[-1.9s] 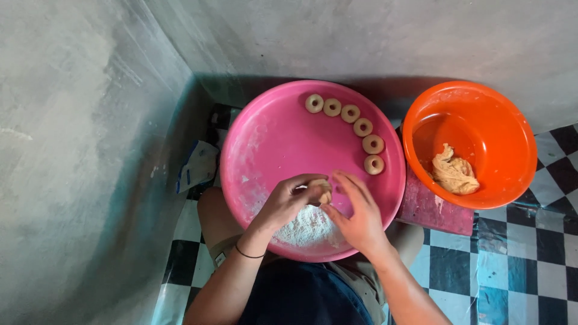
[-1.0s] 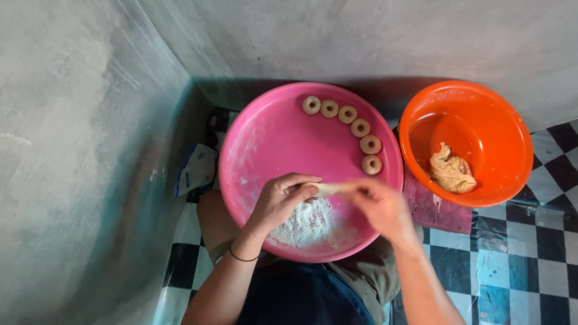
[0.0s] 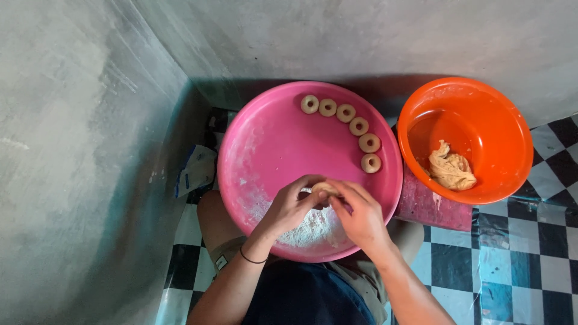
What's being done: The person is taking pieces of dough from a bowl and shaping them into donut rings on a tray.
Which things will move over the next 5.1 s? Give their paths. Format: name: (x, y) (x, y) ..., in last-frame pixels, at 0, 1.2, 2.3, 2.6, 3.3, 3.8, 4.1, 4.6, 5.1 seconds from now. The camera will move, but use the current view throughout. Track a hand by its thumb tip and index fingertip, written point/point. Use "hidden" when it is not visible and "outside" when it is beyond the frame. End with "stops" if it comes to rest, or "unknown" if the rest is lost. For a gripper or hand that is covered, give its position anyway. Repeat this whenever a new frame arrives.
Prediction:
small piece of dough: (323, 190) (320, 197) (337, 188) (336, 183) (327, 198) (319, 200) (316, 198) (329, 198) (322, 193)
left hand: (326, 192)/(326, 179) (320, 184)/(329, 183) (320, 194)/(327, 185) (314, 185)/(324, 185) (326, 199)/(328, 189) (298, 185)/(303, 173) (314, 183)/(325, 188) (328, 192)/(329, 180) (309, 189)/(316, 178)
right hand: (326, 198)/(327, 182) (322, 208)/(318, 194) (353, 190)/(356, 173) (354, 184)/(356, 172) (327, 207)/(326, 193) (343, 220)/(337, 205) (325, 197)/(322, 190) (325, 203)/(323, 189) (336, 203)/(334, 196)

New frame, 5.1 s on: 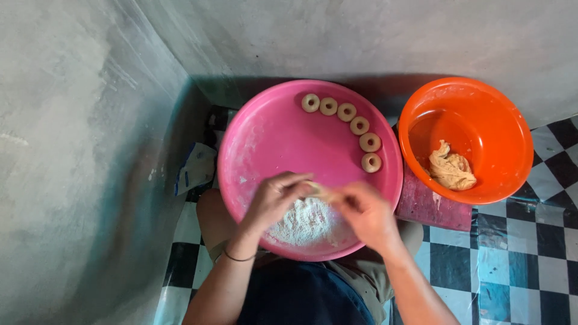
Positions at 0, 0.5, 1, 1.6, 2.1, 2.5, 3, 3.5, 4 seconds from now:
small piece of dough: (321, 191) (316, 194) (319, 194) (333, 179) (324, 192) (322, 195) (324, 195) (312, 201) (327, 192)
left hand: (308, 188)/(315, 177) (315, 181)/(317, 181) (322, 197)/(324, 187) (309, 191)/(317, 180) (322, 193)/(325, 180) (323, 198)/(323, 187) (316, 196)/(320, 185) (315, 181)/(322, 187) (323, 191)/(327, 181)
right hand: (335, 202)/(333, 195) (317, 205)/(318, 193) (318, 205)/(316, 184) (354, 181)/(356, 168) (321, 203)/(324, 180) (320, 207)/(320, 189) (328, 205)/(328, 188) (310, 208)/(310, 196) (326, 203)/(326, 185)

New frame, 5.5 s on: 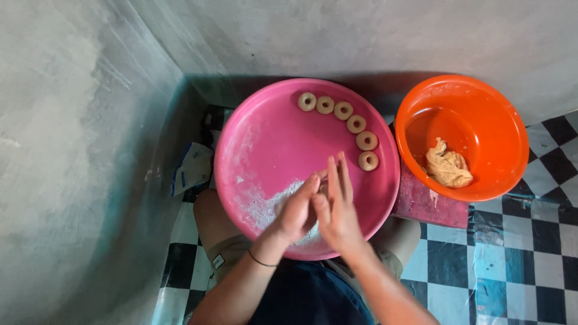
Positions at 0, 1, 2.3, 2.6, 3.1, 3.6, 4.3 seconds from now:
small piece of dough: (322, 191) (308, 219) (310, 219) (313, 221) (327, 209) (314, 210) (327, 212)
left hand: (321, 176)/(339, 168) (280, 164)/(318, 144) (281, 158)/(323, 139) (281, 160)/(325, 141) (299, 173)/(340, 160) (270, 162)/(310, 143) (297, 176)/(329, 158)
right hand: (319, 191)/(329, 158) (284, 234)/(291, 184) (292, 227)/(297, 195) (295, 223)/(300, 196) (308, 202)/(316, 166) (287, 221)/(311, 181) (309, 211)/(344, 163)

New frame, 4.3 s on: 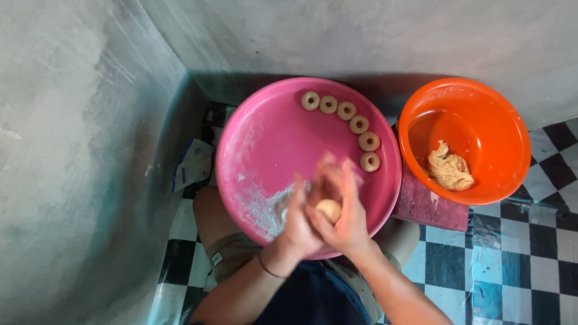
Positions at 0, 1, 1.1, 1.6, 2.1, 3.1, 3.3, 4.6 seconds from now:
small piece of dough: (328, 211) (332, 217) (316, 228) (335, 214) (324, 218) (322, 206) (321, 194) (314, 149)
left hand: (298, 175)/(331, 157) (313, 176)/(347, 168) (287, 161)/(332, 151) (312, 174)/(355, 172) (289, 168)/(322, 149) (287, 167)/(315, 152) (278, 166)/(314, 154) (287, 138)/(282, 125)
right hand: (310, 210)/(346, 162) (310, 218)/(323, 176) (291, 235)/(307, 198) (313, 216)/(335, 167) (311, 228)/(314, 192) (316, 206)/(323, 176) (299, 217)/(297, 195) (294, 165)/(304, 140)

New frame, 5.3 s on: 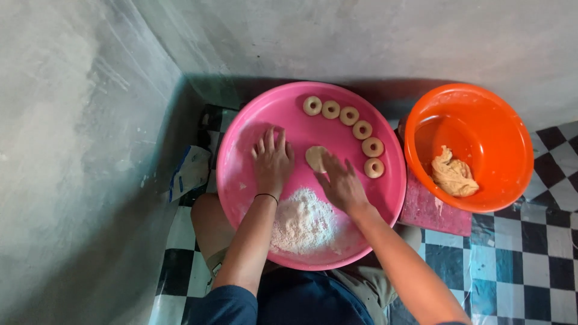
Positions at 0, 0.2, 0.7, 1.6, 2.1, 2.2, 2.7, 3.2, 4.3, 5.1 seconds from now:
right hand: (313, 173)/(323, 151) (305, 171)/(316, 148) (298, 173)/(304, 147) (336, 163)/(325, 147) (332, 175)/(325, 158) (324, 162)/(315, 140) (341, 174)/(322, 160) (325, 186)/(321, 159) (323, 190)/(318, 159) (333, 187)/(332, 163)

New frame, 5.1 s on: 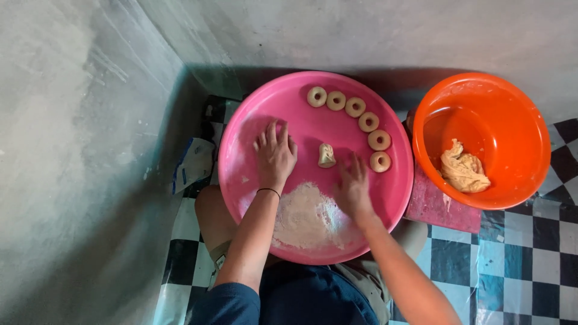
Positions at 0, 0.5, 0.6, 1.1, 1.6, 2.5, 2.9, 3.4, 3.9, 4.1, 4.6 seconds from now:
small piece of dough: (326, 155) (319, 156) (319, 155) (326, 155) (326, 162) hidden hidden hidden (325, 161) (329, 156) (341, 141)
right hand: (335, 182)/(335, 157) (325, 181)/(306, 157) (325, 179)/(307, 160) (332, 157)/(324, 133) (325, 167)/(320, 150) (312, 168)/(308, 155) (333, 151)/(333, 134) (319, 156)/(318, 138) (326, 170)/(323, 150) (320, 151)/(320, 135) (331, 144)/(342, 122)

